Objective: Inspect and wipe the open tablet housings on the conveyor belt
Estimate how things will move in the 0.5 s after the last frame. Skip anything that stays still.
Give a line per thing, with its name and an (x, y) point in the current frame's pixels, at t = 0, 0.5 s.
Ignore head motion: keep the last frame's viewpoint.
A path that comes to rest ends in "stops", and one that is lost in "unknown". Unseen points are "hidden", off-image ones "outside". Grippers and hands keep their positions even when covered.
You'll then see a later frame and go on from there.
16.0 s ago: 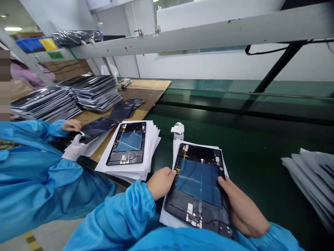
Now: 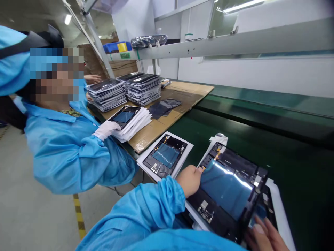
white foam sheet: (197, 218) (210, 195)

